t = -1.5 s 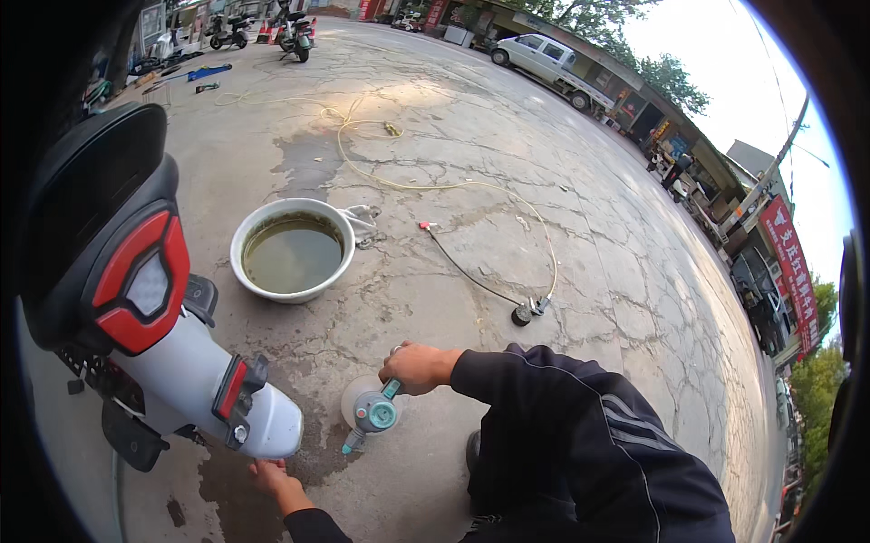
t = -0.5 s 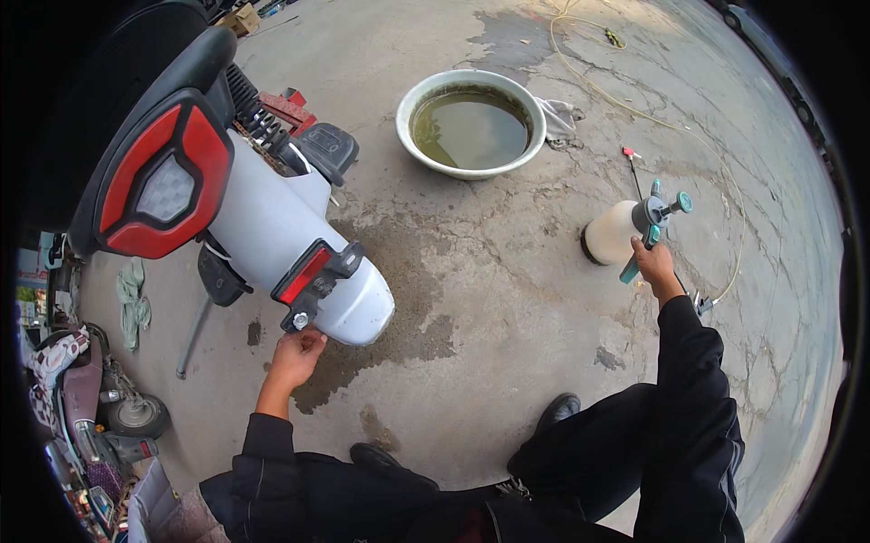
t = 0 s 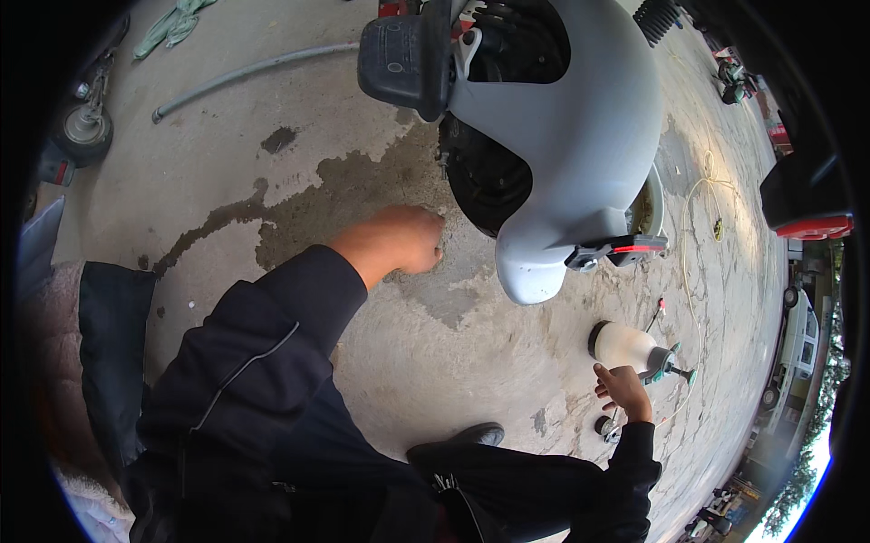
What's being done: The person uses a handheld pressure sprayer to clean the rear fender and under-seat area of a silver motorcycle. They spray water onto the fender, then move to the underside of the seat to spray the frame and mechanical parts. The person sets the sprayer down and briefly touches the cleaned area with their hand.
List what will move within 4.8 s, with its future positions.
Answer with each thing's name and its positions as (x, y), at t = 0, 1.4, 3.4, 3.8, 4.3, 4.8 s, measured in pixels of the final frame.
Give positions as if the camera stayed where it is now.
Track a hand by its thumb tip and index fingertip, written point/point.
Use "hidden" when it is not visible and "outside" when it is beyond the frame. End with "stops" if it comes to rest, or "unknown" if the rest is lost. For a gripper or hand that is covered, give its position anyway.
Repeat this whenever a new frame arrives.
left hand: (436, 254)/(426, 231) (443, 260)/(435, 239) (484, 195)/(468, 214) (489, 187)/(486, 216) (472, 210)/(471, 191) (479, 197)/(479, 188)
right hand: (596, 364)/(600, 389) (475, 367)/(492, 365) (480, 371)/(496, 368) stops

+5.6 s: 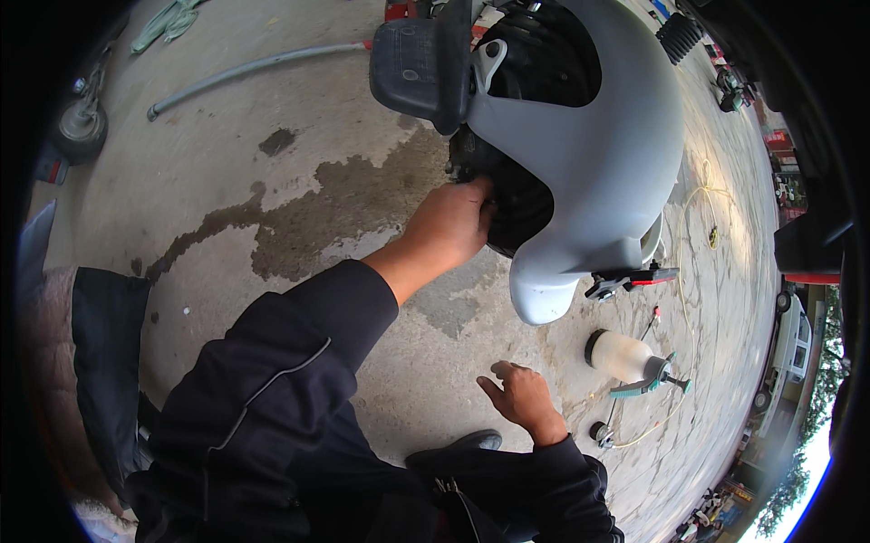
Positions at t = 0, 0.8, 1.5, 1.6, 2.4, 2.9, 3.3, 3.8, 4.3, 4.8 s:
left hand: (486, 209)/(485, 200) (493, 216)/(485, 202) (464, 208)/(467, 195) (458, 206)/(460, 191) (437, 206)/(437, 186) (438, 207)/(439, 187) (464, 206)/(468, 197) (463, 272)/(455, 263) (465, 273)/(454, 264) unknown
right hand: (482, 380)/(497, 374) (475, 380)/(489, 373) (448, 369)/(465, 369) (449, 372)/(465, 371) (448, 375)/(466, 371) (448, 375)/(464, 372) (459, 380)/(475, 374) (466, 384)/(478, 373) stops

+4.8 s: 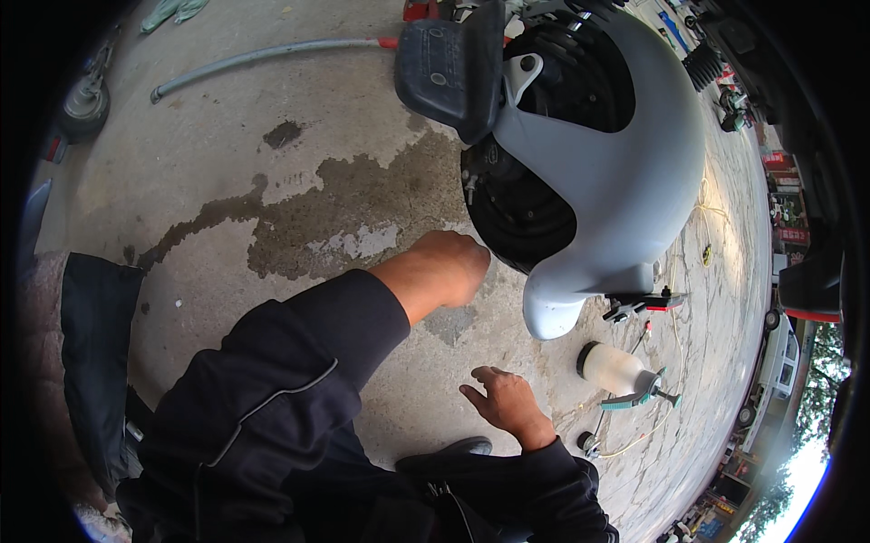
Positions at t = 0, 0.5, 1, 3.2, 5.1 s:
right hand: (464, 389)/(477, 379) (464, 389)/(477, 379) (461, 389)/(475, 378) outside (757, 343)/(751, 349)

